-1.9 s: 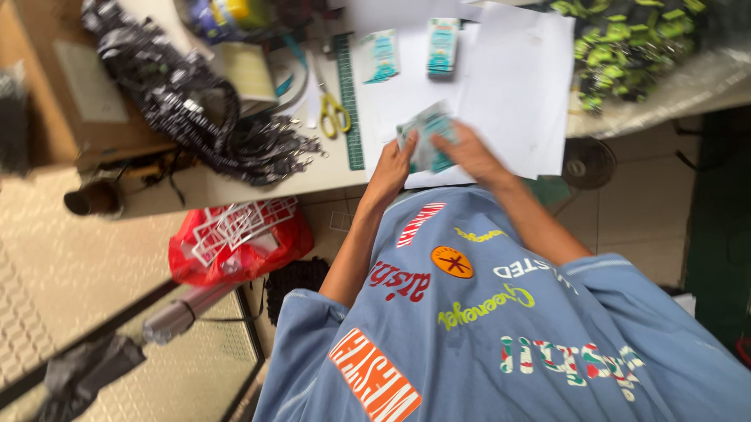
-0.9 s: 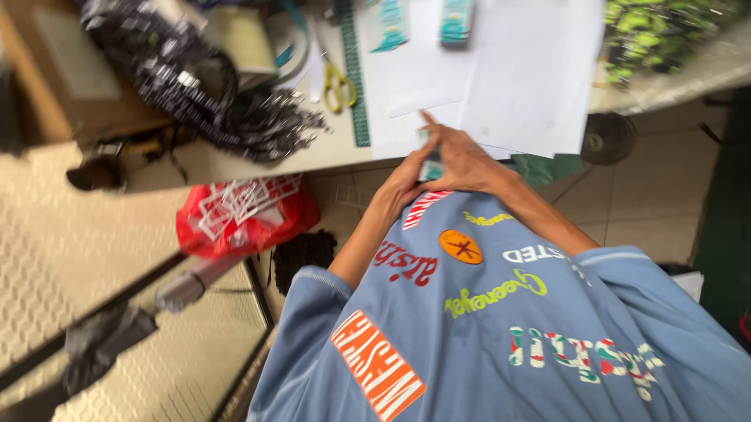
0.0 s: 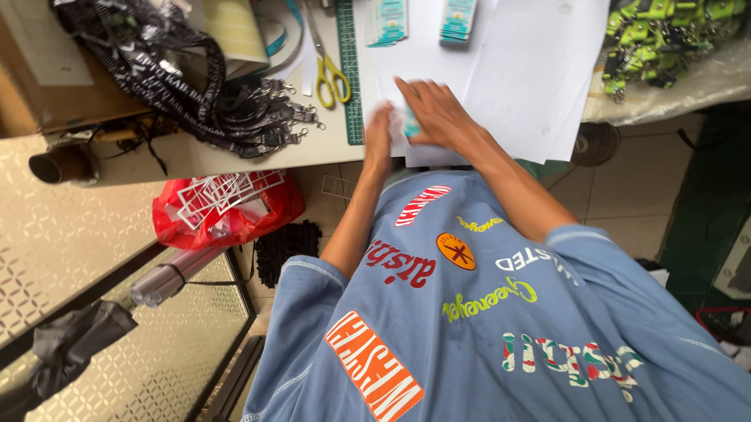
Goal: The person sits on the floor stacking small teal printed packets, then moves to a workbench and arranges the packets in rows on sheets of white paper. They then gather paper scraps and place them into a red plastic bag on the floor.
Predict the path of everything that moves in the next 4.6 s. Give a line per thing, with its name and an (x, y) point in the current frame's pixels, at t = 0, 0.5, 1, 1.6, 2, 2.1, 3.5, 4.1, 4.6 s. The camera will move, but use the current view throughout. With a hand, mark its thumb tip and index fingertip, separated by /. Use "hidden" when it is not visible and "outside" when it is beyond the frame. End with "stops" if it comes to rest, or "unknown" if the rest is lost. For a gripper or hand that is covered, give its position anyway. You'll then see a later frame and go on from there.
stack of teal printed packets: (411, 121) (438, 87) stops
bundle of white paper sheets: (540, 73) (528, 86) (529, 86) (588, 107) (413, 112) (376, 128) (342, 133) (330, 126) (334, 123)
single white paper sheet: (428, 56) (428, 56) (428, 56) (428, 56) (428, 56) (428, 56) (453, 57) (486, 61) (488, 60)
left hand: (387, 102)/(391, 100) (359, 124)/(334, 111) (369, 129)/(341, 119) (532, 104)/(526, 101) (379, 139)/(375, 133) (351, 155)/(347, 144) (318, 155)/(316, 145) (309, 148)/(307, 139) (313, 150)/(310, 139)
right hand: (412, 139)/(397, 75) (558, 122)/(575, 120) (555, 126)/(562, 129) (616, 164)/(612, 153) (527, 128)/(518, 124) (519, 108)/(518, 98) (487, 71)/(494, 65) (532, 66)/(539, 57) (523, 71)/(528, 66)

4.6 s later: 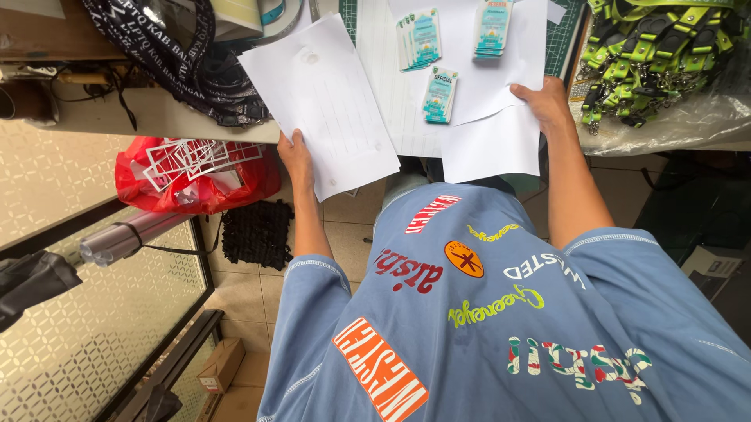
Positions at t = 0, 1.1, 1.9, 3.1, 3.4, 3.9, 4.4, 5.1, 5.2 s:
bundle of white paper sheets: (320, 105) (506, 117) (512, 193) (449, 228) (376, 217) (306, 222) (299, 254) (307, 160) (306, 153)
single white paper sheet: (481, 70) (464, 52) (464, 52) (464, 52) (464, 52) (464, 52) (464, 52) hidden hidden
left hand: (295, 130)/(294, 118) (450, 131)/(448, 119) (474, 151)/(482, 142) (432, 214)/(421, 189) (347, 229)/(351, 209) (289, 235)/(292, 219) (301, 257)/(298, 254) (326, 193)/(325, 198) (322, 184)/(317, 195)
right hand: (511, 88)/(517, 84) (545, 120)/(549, 108) (573, 174)/(568, 147) (460, 188)/(463, 178) (392, 191)/(385, 180) (320, 234)/(287, 240) (288, 244)/(291, 251) (306, 166)/(301, 158) (306, 157)/(298, 150)

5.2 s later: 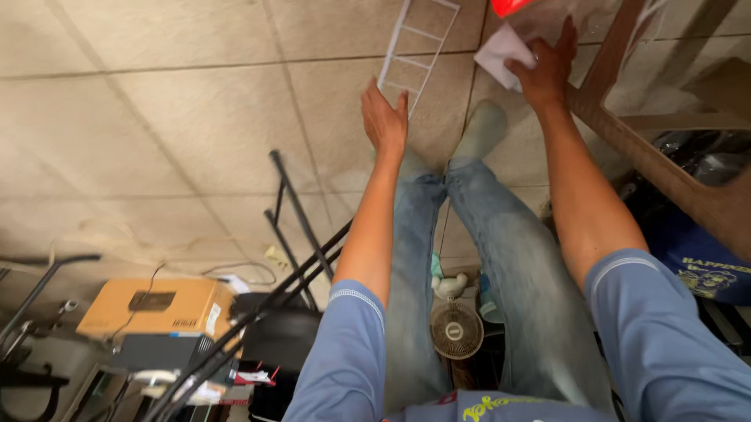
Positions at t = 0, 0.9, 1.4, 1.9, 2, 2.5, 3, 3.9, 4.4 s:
bundle of white paper sheets: (505, 56) (510, 63) (446, 60) (446, 67) (451, 81) outside outside outside hidden
white ladder-shaped cutout strip: (418, 53) (435, 86) (444, 103) (447, 114) (447, 124) outside outside outside hidden
red plastic bag: (512, 6) (512, 6) (512, 6) (512, 6) (512, 6) (512, 6) (512, 6) outside outside
left hand: (407, 87)/(369, 69) (415, 70)/(412, 60) (420, 65)/(418, 56) (425, 50)/(429, 66) (410, 66)/(434, 83) outside outside unknown
right hand: (490, 52)/(512, 27) (508, 46)/(511, 33) (445, 58)/(463, 47) (442, 55)/(452, 42) (449, 75)/(454, 58) outside unknown

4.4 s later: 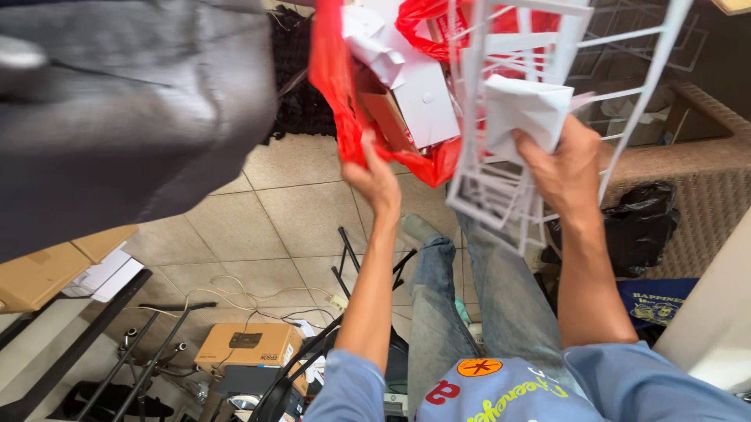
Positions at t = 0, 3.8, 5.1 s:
bundle of white paper sheets: (524, 117) (320, 92) hidden
bunch of white cutout frames: (516, 129) (401, 81) (401, 81)
red plastic bag: (393, 94) (415, 86) (415, 86)
left hand: (369, 134)/(366, 130) (532, 217)/(521, 197) (530, 235)/(519, 220)

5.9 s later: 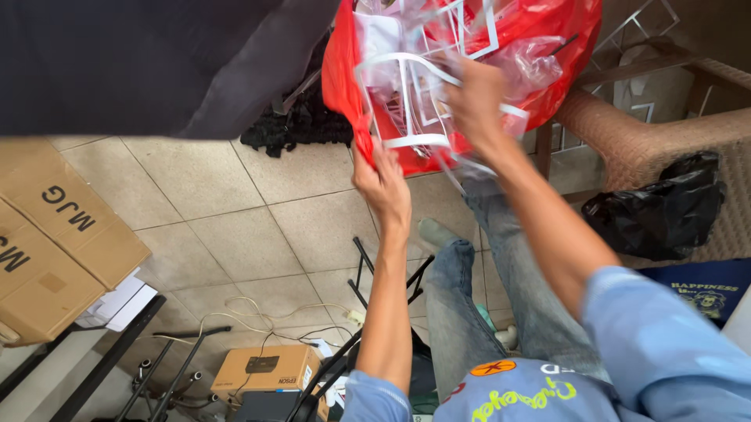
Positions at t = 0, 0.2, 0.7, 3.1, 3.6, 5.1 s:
red plastic bag: (452, 76) (453, 78) (461, 80) (424, 94) stops
handful of white cutout frames: (440, 105) (430, 91) (432, 60) (433, 12) hidden hidden
white cutout frame: hidden hidden hidden hidden (413, 9) (422, 58)
left hand: (378, 144)/(374, 123) (379, 159)/(368, 135) (446, 170)/(441, 162) (461, 221)/(456, 208) (461, 127)/(446, 100) (493, 202)/(486, 189)
right hand: (447, 79)/(430, 50) (406, 68)/(402, 52) (357, 60)/(359, 58) outside (465, 34)/outside (507, 128)/(515, 127)

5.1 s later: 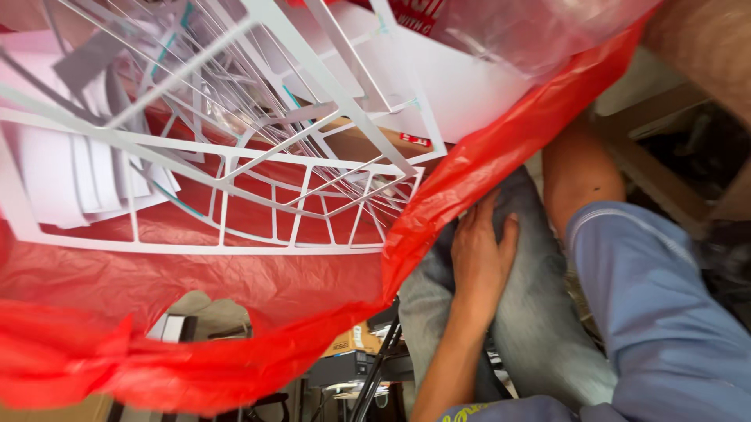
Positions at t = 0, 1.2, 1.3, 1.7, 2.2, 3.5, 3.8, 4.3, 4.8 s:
left hand: (512, 215)/(495, 188) (510, 219)/(489, 189) (511, 219)/(490, 189) (517, 218)/(495, 187) (516, 216)/(501, 193) outside (425, 337)/(388, 311) (447, 299)/(421, 280) (460, 306)/(439, 286)
right hand: (507, 34)/(519, 22) (475, 51)/(478, 33) (480, 51)/(483, 33) (494, 47)/(496, 27) (515, 93)/(515, 66) (385, 316)/(418, 255) (529, 149)/(516, 160) (473, 26)/(471, 33) (560, 198)/(560, 210)

